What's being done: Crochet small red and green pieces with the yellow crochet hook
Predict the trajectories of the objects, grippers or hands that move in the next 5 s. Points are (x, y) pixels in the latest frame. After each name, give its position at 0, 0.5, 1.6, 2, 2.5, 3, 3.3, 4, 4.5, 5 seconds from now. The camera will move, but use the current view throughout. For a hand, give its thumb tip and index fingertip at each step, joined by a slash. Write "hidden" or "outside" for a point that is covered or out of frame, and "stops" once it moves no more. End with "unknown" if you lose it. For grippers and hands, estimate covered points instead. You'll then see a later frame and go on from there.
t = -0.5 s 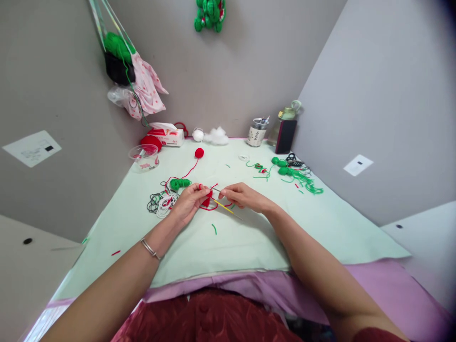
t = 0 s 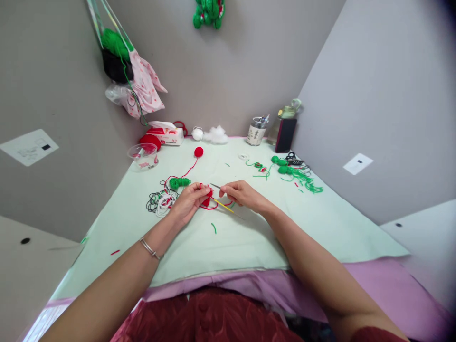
yellow crochet hook: hidden (222, 205) (255, 212) (264, 214) (247, 221) (281, 221) (277, 225) (272, 225) (269, 224) (266, 222)
small red crochet piece: hidden (207, 193) (219, 198) (214, 204) (219, 215) (265, 232) (258, 237) (255, 236) (252, 235) (249, 234)
small red yarn bundle: (206, 202) (204, 203) (208, 224) (216, 230) (225, 238) (236, 247) (222, 253) (227, 254) (228, 247) (219, 235)
loose white yarn: (165, 201) (165, 201) (165, 201) (165, 201) (165, 201) (165, 201) (170, 201) (168, 202) (163, 190) (164, 170)
right hand: (222, 184)/(222, 196) (221, 208)/(210, 210) (233, 210)/(230, 204) (236, 206)/(226, 203) (224, 213)/(222, 215) (268, 229)/(272, 232) (261, 236)/(264, 239) (257, 235)/(260, 239) (254, 232)/(258, 235) (251, 233)/(254, 234)

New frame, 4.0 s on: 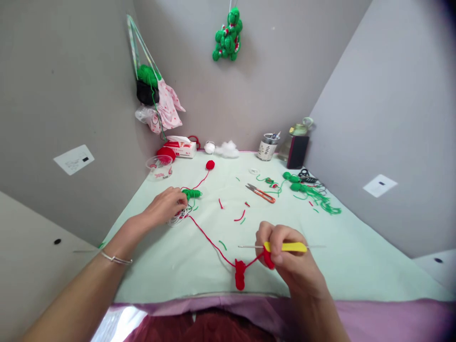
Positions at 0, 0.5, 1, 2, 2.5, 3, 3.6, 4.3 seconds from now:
yellow crochet hook: (286, 247) (283, 246) (280, 244) (280, 247) (282, 252) (283, 254) stops
small red crochet piece: (269, 257) (266, 256) (262, 255) (263, 259) (264, 264) (266, 266) stops
small red yarn bundle: (240, 274) (241, 267) (232, 253) (243, 261) stops
loose white yarn: (180, 214) (179, 202) (181, 183) (228, 187) (229, 215) stops
left hand: (188, 203)/(185, 205) (183, 172)/(177, 179) (177, 168)/(171, 174) (222, 176)/(221, 178) (217, 205)/(218, 209) (218, 204)/(221, 203) (230, 220)/(230, 224) (227, 226)/(224, 228)
right hand: (271, 257)/(274, 261) (268, 253)/(271, 257) (265, 253)/(267, 255) (267, 260)/(269, 260) (268, 266)/(270, 266) (269, 268)/(271, 269) stops

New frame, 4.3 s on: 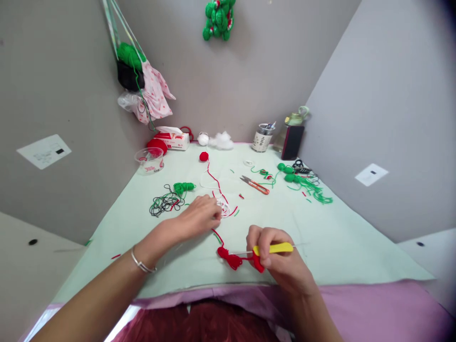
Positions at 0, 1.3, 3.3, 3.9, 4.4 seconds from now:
yellow crochet hook: (274, 249) (281, 242) (253, 226) (252, 229) hidden
small red crochet piece: (258, 263) (266, 254) (243, 247) (236, 248) hidden
small red yarn bundle: (230, 258) (234, 260) (224, 251) (220, 248) hidden
loose white yarn: (222, 205) (217, 204) (165, 191) stops
left hand: (220, 219)/(216, 221) (206, 190)/(207, 192) (232, 225)/(230, 241) (233, 221)/(235, 212) (213, 209)/(218, 210)
right hand: (260, 263)/(263, 263) (268, 248)/(267, 248) (236, 235)/(232, 238) (229, 237)/(230, 241) unknown

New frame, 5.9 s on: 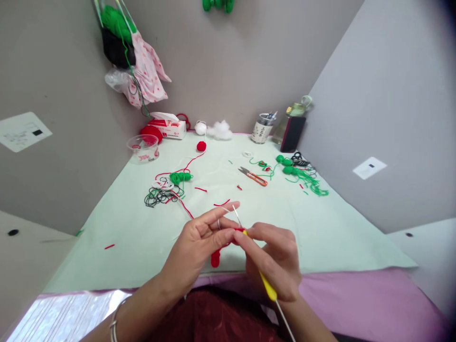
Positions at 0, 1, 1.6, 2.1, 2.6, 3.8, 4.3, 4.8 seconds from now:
yellow crochet hook: (262, 274) (258, 259) (273, 220) (275, 214) (279, 216) (286, 225) (290, 239) (293, 250)
small red crochet piece: (239, 231) hidden (232, 228) (231, 227) (227, 228) (231, 229) stops
small red yarn bundle: (215, 257) (212, 258) (211, 257) (213, 245) (218, 240) (221, 241) (219, 243) (215, 240)
left hand: (239, 227)/(238, 201) (239, 222)/(234, 199) (237, 228)/(234, 203) (232, 223)/(231, 204) (229, 217)/(231, 206) (233, 225)/(231, 206) stops
right hand: (245, 239)/(234, 232) (239, 229)/(229, 221) (249, 215)/(241, 218) (258, 210)/(249, 220) (260, 214)/(250, 223) (261, 221)/(251, 226) (258, 229)/(244, 236) (258, 234)/(245, 237)

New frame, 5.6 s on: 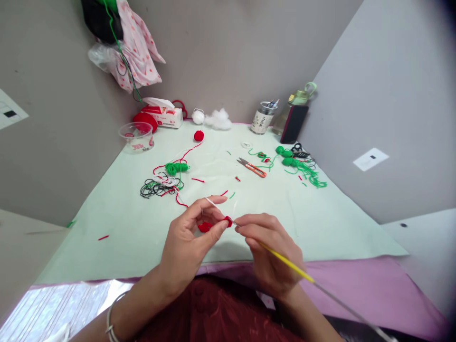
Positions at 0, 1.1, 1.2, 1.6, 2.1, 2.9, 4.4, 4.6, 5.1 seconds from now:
yellow crochet hook: (284, 260) (255, 226) (256, 227) (257, 224) (260, 221) (262, 219) (264, 227) (270, 239) (256, 241)
small red crochet piece: (227, 221) (227, 236) (227, 239) (231, 239) (239, 238) (238, 230) (233, 233) (232, 226) (228, 218)
small red yarn bundle: (205, 227) (214, 234) (214, 234) (213, 235) (210, 243) (207, 254) hidden (206, 222) (212, 232)
left hand: (231, 220)/(226, 202) (231, 213)/(236, 193) (233, 217)/(237, 194) (224, 213)/(228, 198) (230, 219)/(227, 181) (233, 221)/(237, 198) (225, 218)/(238, 201) (225, 215)/(233, 196) (231, 217)/(222, 188)
right hand: (247, 235)/(233, 233) (226, 232)/(228, 230) (225, 235)/(228, 233) (231, 235)/(234, 232) (240, 232)/(242, 230) (236, 226)/(241, 224) (231, 231)/(233, 233) (236, 226)/(232, 228) (233, 225)/(228, 217)

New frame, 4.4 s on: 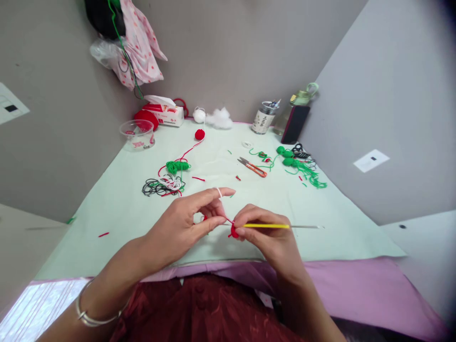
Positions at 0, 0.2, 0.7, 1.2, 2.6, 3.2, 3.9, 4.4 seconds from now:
yellow crochet hook: (266, 226) (271, 237) (258, 239) (258, 262) (274, 215) (287, 226) (287, 244) (285, 224)
small red crochet piece: (234, 231) (234, 224) (229, 216) (233, 223) (229, 221) (226, 224) (229, 223) (232, 223)
small red yarn bundle: hidden (207, 220) (214, 230) (220, 241) (215, 240) stops
left hand: (227, 217)/(240, 200) (227, 213)/(235, 195) (233, 215)/(223, 186) (239, 218)/(232, 191) (237, 220)/(234, 196) (230, 218)/(231, 198) (236, 220)/(233, 198) (232, 222)/(234, 198)
right hand: (233, 229)/(234, 231) (237, 225)/(233, 226) (234, 223)/(230, 215) (238, 234)/(228, 225) (249, 211)/(240, 211) (258, 221)/(244, 222) (253, 231)/(236, 228) (258, 218)/(243, 220)

